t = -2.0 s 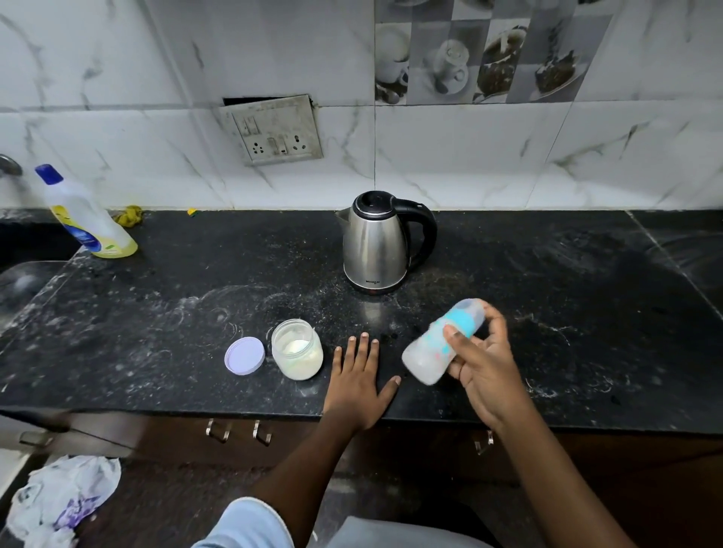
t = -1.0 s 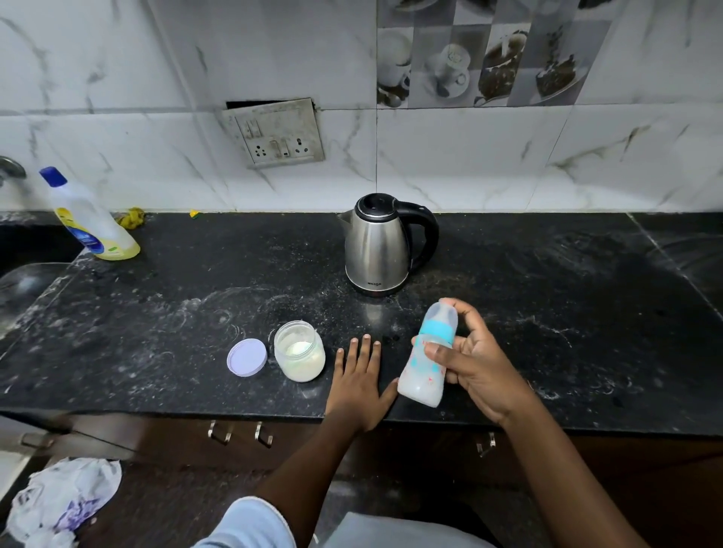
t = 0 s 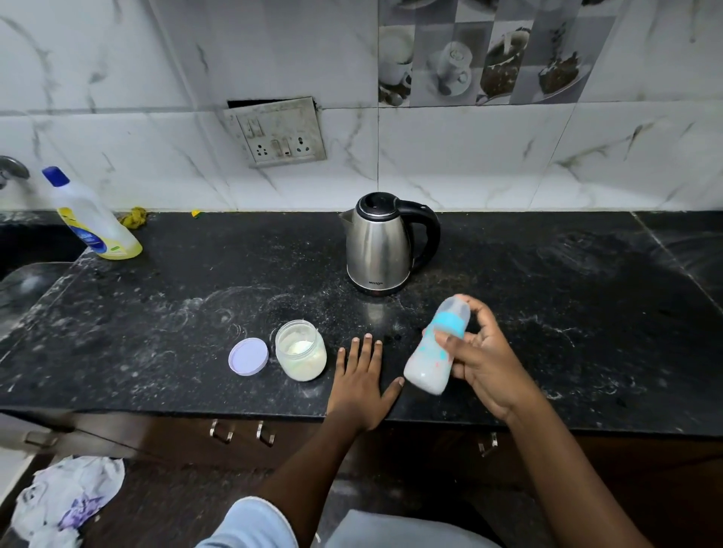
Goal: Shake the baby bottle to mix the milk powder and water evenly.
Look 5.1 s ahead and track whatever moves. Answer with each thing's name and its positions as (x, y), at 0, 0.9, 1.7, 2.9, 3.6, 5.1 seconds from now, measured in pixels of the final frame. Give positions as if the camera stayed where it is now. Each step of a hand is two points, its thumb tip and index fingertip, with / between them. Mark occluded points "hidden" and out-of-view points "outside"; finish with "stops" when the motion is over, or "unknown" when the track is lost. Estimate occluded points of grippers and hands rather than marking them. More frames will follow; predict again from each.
baby bottle with blue collar: (437, 345) (448, 333) (441, 331) (462, 316) (446, 326) (445, 329)
right hand: (435, 338)/(449, 303) (448, 324)/(466, 296) (438, 322)/(458, 294) (464, 306)/(480, 286) (446, 314)/(463, 292) (443, 315)/(460, 293)

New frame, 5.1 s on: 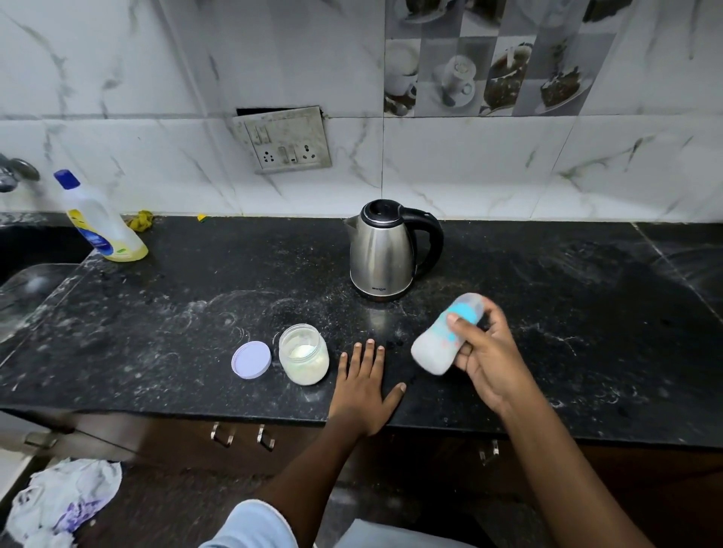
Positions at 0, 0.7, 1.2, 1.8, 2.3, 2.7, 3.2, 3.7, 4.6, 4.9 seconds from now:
baby bottle with blue collar: (447, 334) (465, 321) (437, 359) (436, 359) (451, 338) (434, 370) (439, 353) (435, 352) (436, 348) (438, 334)
right hand: (446, 320)/(462, 300) (464, 310)/(485, 298) (430, 354)/(437, 318) (434, 346)/(443, 313) (450, 328)/(464, 306) (430, 359)/(434, 324) (439, 338)/(443, 322) (433, 340)/(441, 317) (423, 352)/(449, 300) (423, 345)/(446, 297)

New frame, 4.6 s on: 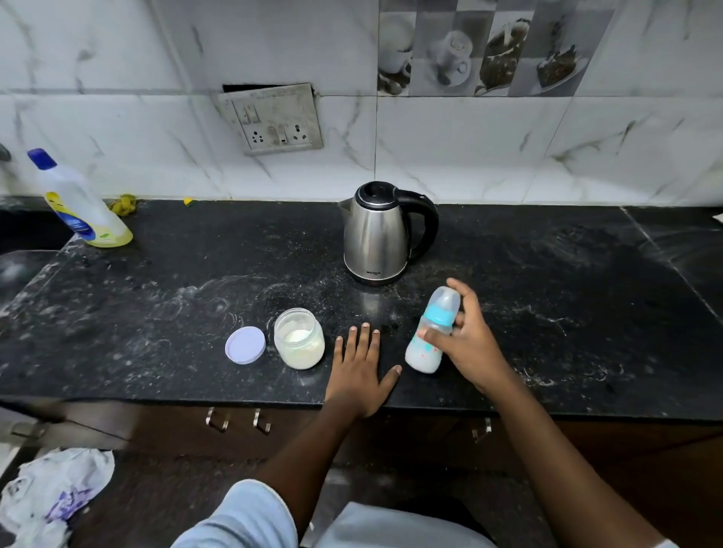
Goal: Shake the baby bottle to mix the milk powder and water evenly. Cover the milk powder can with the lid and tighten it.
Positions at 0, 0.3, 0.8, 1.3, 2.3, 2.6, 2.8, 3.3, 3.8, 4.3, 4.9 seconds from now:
round lavender lid: (245, 345) (245, 345) (245, 345) (249, 341) (319, 307) (303, 327) (300, 327) (293, 325) (296, 330) (293, 326) (292, 325)
left hand: (397, 366)/(373, 329) (397, 365)/(373, 330) (395, 367)/(375, 332) (245, 324)/(220, 318) (298, 348)/(266, 278) (310, 357)/(295, 311) (310, 355)/(295, 316) (306, 360)/(295, 318) (310, 357)/(294, 324) stops
right hand: (420, 334)/(446, 282) (420, 327)/(443, 279) (421, 346)/(456, 300) (387, 368)/(403, 329) (286, 322)/(297, 277) (280, 347)/(274, 304) (278, 351)/(271, 309) (254, 346)/(293, 309) (299, 349)/(267, 319) (265, 347)/(270, 308) (264, 333)/(286, 310)

